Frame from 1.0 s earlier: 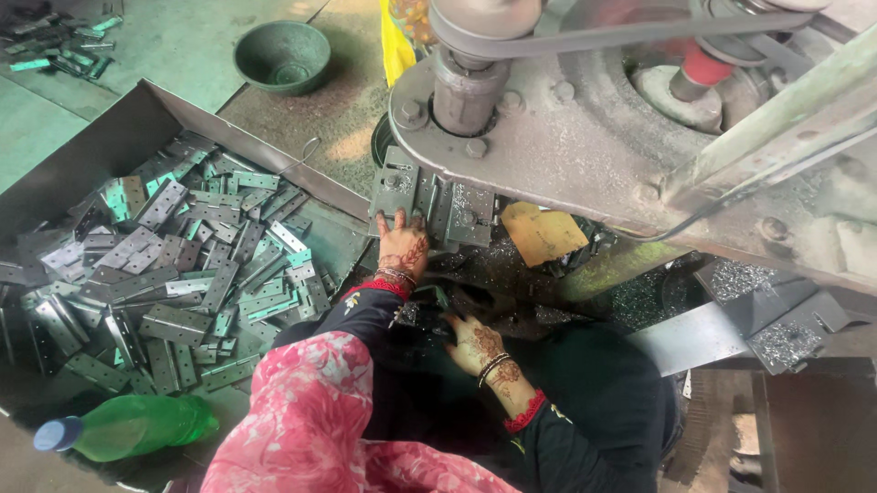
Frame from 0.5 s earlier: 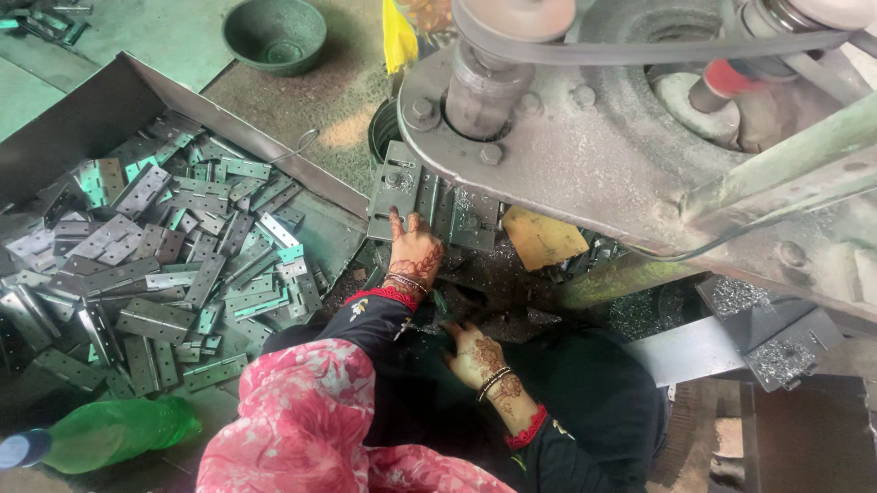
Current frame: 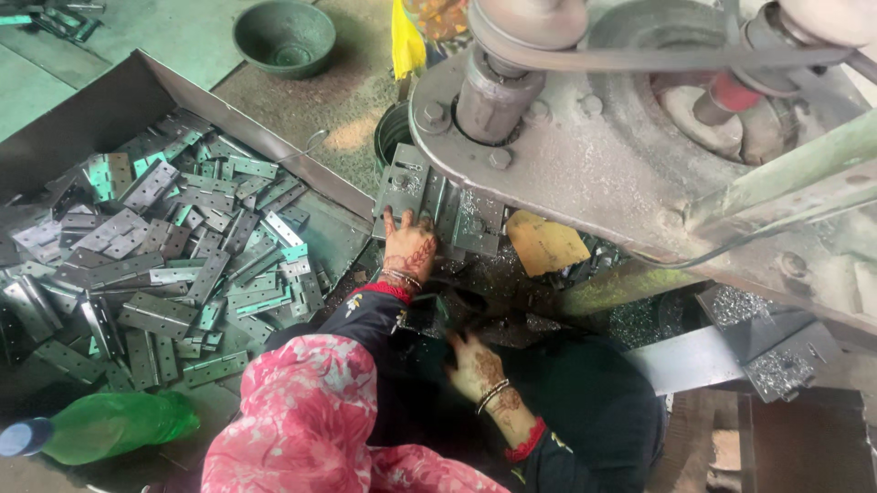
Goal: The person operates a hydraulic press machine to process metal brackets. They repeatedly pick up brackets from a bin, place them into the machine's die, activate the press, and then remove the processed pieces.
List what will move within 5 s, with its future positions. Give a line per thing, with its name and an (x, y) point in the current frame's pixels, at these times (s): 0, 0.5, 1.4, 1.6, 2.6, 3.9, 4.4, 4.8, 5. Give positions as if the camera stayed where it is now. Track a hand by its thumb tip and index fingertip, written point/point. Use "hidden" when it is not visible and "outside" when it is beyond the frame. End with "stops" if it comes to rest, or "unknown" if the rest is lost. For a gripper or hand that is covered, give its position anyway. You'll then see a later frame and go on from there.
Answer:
metal hinge bracket: (429, 210) (428, 201) (431, 197) (432, 193) (420, 240) (429, 211) (432, 197) (434, 188) (434, 190)
left hand: (427, 244)/(426, 238) (425, 227)/(431, 205) (428, 214)/(436, 192) (427, 213)/(434, 192) (417, 261)/(422, 247) (424, 240)/(432, 219) (427, 221)/(437, 195) (430, 203)/(437, 185) (429, 215)/(435, 196)

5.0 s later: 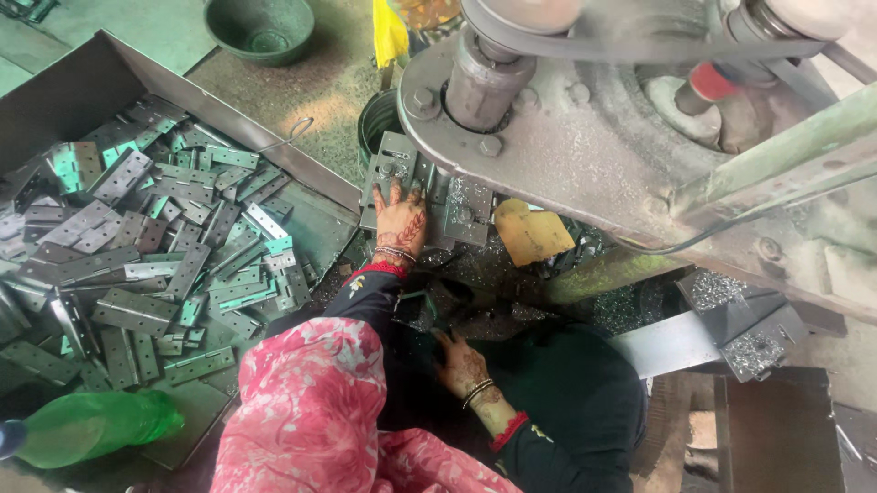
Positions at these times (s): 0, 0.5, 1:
metal hinge bracket: (422, 185) (424, 184) (347, 212)
left hand: (418, 211)/(423, 192) (418, 206)/(425, 184) (358, 227)/(351, 206)
right hand: (434, 362)/(434, 328) (430, 364)/(430, 331) (446, 333)/(445, 304)

